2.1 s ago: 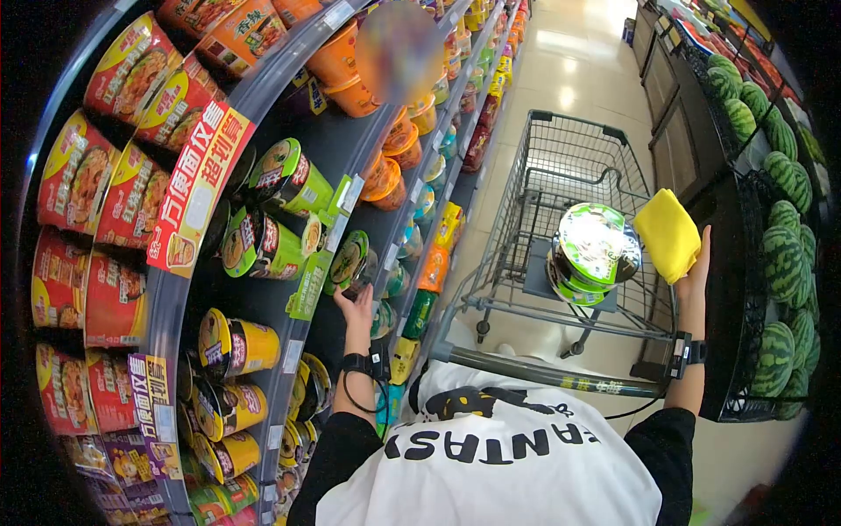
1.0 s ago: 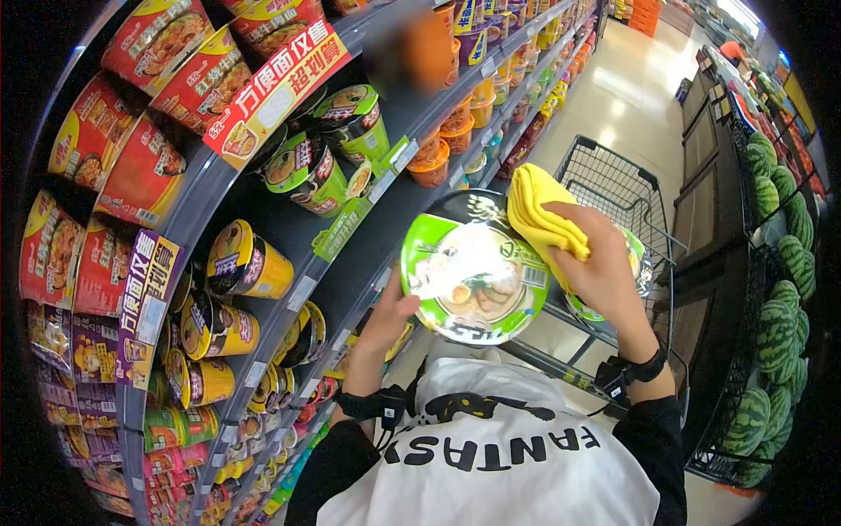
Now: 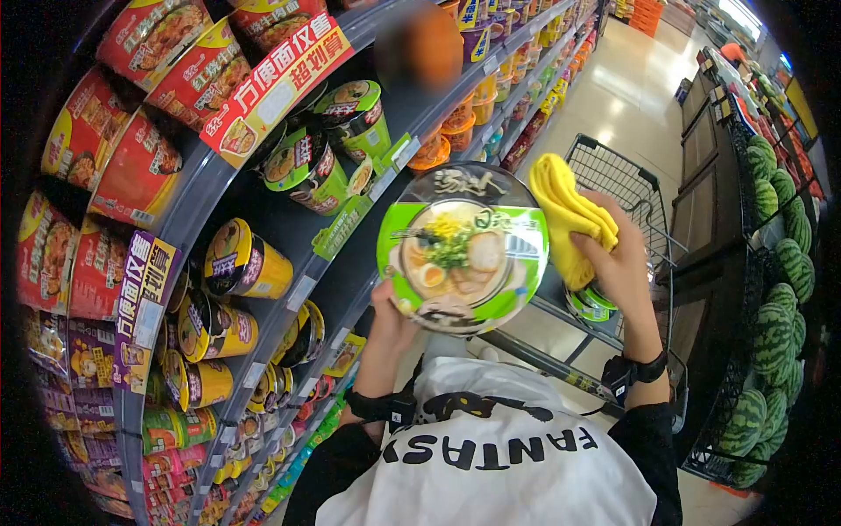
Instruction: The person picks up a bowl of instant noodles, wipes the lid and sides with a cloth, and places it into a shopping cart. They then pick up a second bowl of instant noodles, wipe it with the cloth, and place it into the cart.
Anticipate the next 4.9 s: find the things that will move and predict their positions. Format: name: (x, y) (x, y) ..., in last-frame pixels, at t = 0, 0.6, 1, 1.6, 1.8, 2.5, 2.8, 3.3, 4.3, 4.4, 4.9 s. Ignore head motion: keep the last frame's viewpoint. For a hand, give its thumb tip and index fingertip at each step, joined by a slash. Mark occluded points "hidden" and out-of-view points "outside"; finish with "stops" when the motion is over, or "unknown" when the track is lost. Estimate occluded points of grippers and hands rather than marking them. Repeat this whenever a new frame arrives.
yellow cloth: (568, 214) (525, 266) (542, 256) (535, 262) (546, 251) (513, 321) (562, 296) (572, 304) (558, 217) (547, 237) (528, 310)
green and black instant noodle bowl: (463, 249) (441, 222) (442, 219) (456, 212) (450, 205) (438, 191) (469, 208) (475, 231) (445, 205) (450, 208) (456, 204)
left hand: (387, 275)/(416, 249) (375, 270)/(415, 241) (381, 274)/(401, 243) (386, 261)/(424, 235) (390, 259)/(415, 228) (414, 257)/(414, 218) (448, 291)/(413, 237) (394, 286)/(420, 240) (403, 263)/(435, 224) (407, 262)/(444, 225) (432, 275)/(445, 235)
right hand: (576, 242)/(578, 202) (530, 256)/(519, 232) (557, 243)/(543, 230) (543, 243)/(527, 229) (563, 236)/(545, 224) (542, 318)/(517, 292) (562, 258)/(558, 252) (565, 269)/(562, 268) (565, 239)/(578, 202) (545, 268)/(555, 227) (553, 322)/(540, 295)

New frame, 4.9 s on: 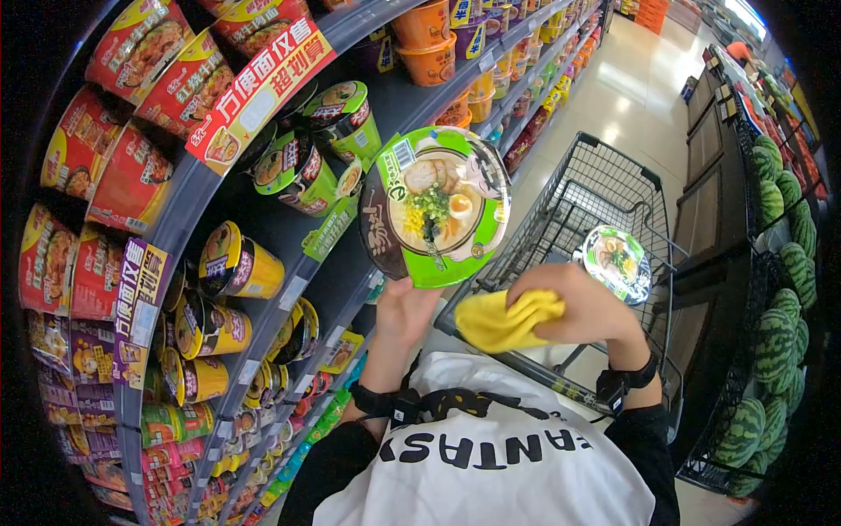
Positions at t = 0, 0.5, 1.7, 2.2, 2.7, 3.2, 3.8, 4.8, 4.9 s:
yellow cloth: (503, 320) (566, 313) (489, 281) (461, 364) (474, 356) (480, 317) (483, 271) (490, 275) (490, 277)
green and black instant noodle bowl: (436, 208) (474, 250) (419, 217) (441, 244) (387, 244) (380, 232) (375, 223) (391, 201) (392, 201)
left hand: (410, 280)/(426, 238) (383, 279)/(419, 247) (400, 266)/(419, 237) (416, 276)/(434, 264) (361, 261)/(370, 262) (349, 230)/(353, 238) (349, 230)/(353, 240) (373, 220)/(365, 222) (372, 219)/(379, 228)
right hand: (530, 333)/(517, 304) (554, 277)/(562, 276) (504, 327)/(495, 292) (496, 379)/(468, 358) (508, 375)/(485, 352) (510, 343)/(491, 317) (507, 302)/(493, 272) (513, 305)/(501, 278) (514, 306)/(502, 279)

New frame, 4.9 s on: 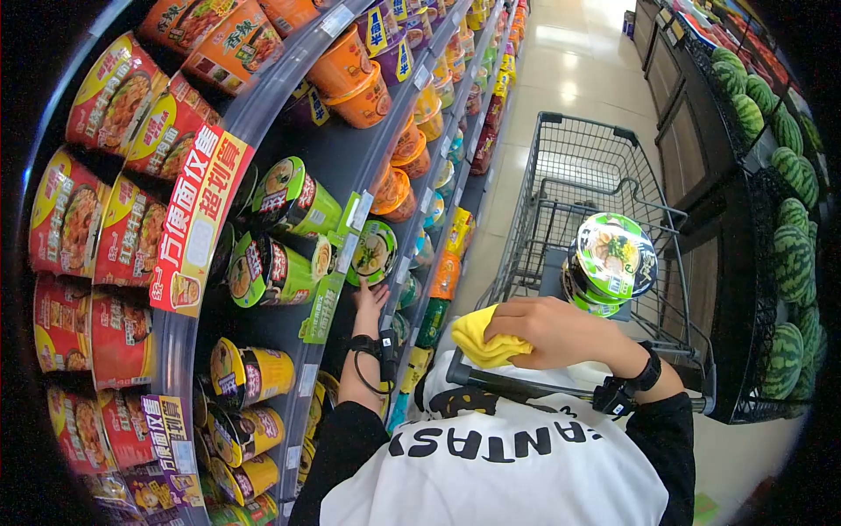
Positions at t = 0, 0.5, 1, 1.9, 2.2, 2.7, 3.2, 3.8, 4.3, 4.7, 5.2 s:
yellow cloth: (485, 338) (489, 363) (557, 380) (537, 396) (525, 397) (524, 391) (530, 385) (523, 408) (556, 372) (565, 367) (535, 376)
green and black instant noodle bowl: (615, 256) (615, 256) (618, 259) (487, 235) (393, 292) (348, 333) (343, 326) (362, 352) stops
green and black instant noodle bowl: (598, 291) (598, 291) (598, 291) (598, 291) (598, 291) (598, 291) (598, 291) (598, 291) (608, 270) (609, 269) (548, 228)
left hand: (360, 276)/(371, 281) (439, 241)/(450, 264) (586, 227)/(576, 235) (433, 258)/(434, 261) (372, 328)/(376, 330) (355, 354)/(355, 346) (353, 335)/(362, 337) (442, 270)/(451, 268) (576, 246)/(568, 256) (578, 258)/(571, 260) (491, 231)/(485, 242)
right hand: (517, 359)/(497, 338) (524, 385)/(504, 367) (564, 422)/(550, 411) (561, 422)/(536, 412) (557, 413)/(533, 402) (550, 401)/(536, 393) (558, 403)/(542, 390) (552, 419)/(534, 409) (545, 420)/(535, 411) (536, 417)/(533, 409) (548, 415)/(527, 404)

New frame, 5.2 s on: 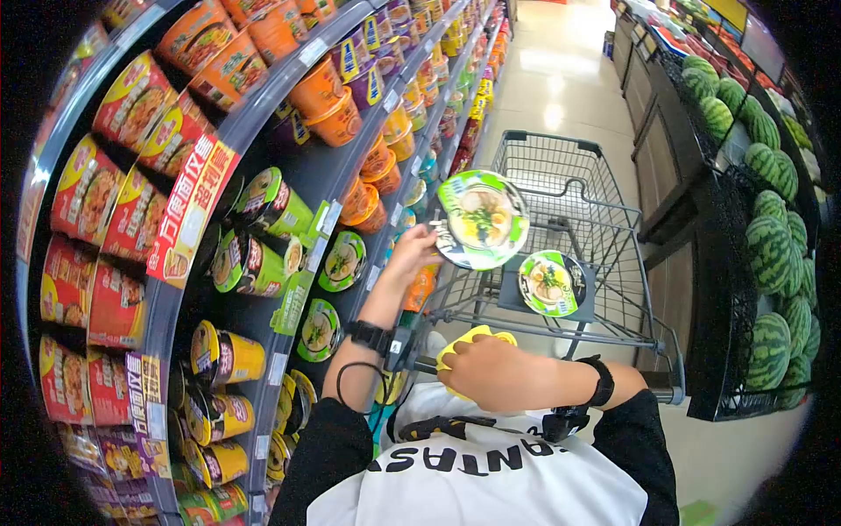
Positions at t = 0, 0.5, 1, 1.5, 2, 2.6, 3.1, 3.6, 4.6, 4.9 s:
yellow cloth: (467, 350) (451, 364) (452, 366) (454, 366) (455, 365) (472, 367) (515, 341) (497, 345) (461, 370) (452, 364)
green and black instant noodle bowl: (480, 220) (341, 300) (307, 335) stops
green and black instant noodle bowl: (552, 283) (552, 283) (552, 283) (552, 283) (552, 283) (552, 283) (558, 283) (538, 265) (342, 260) (339, 260)
left hand: (437, 229)/(431, 239) (330, 333)/(332, 332) (310, 361)/(312, 353) (314, 344)/(322, 338) (328, 331)/(335, 332) (514, 256)/(511, 263) (527, 288)/(526, 294) (497, 259)/(501, 258) (325, 271)/(320, 275) (311, 275)/(307, 283)
right hand: (482, 389)/(459, 378) (482, 379)/(457, 369) (482, 382)/(456, 368) (484, 378)/(460, 366) (482, 376)/(461, 366) (484, 402)/(474, 395) (500, 392)/(487, 381) (498, 395)/(480, 380) (484, 388)/(467, 378) (481, 380)/(463, 368)

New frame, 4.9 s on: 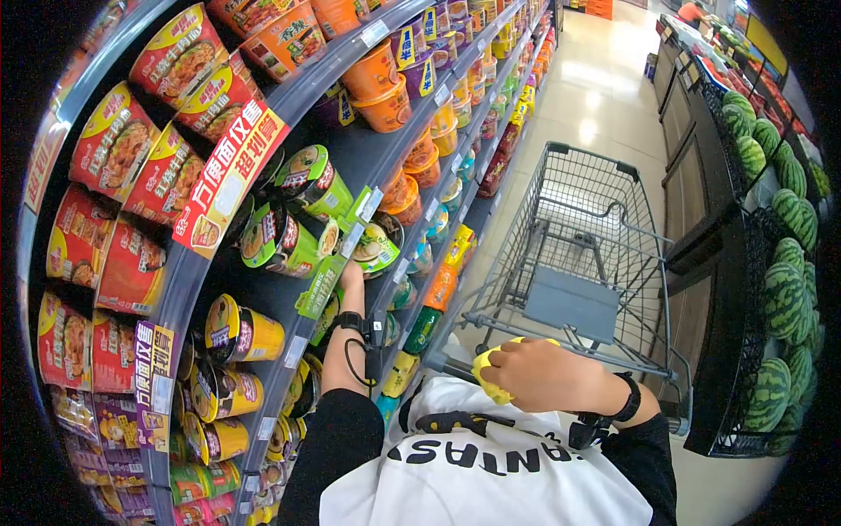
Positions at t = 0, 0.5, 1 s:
yellow cloth: (491, 371) (488, 352) (491, 353)
left hand: (340, 259)/(333, 267) (363, 234)/(345, 231) (388, 254)/(377, 229)
right hand: (518, 389)/(502, 376) (511, 364)/(500, 354) (511, 368)/(499, 357)

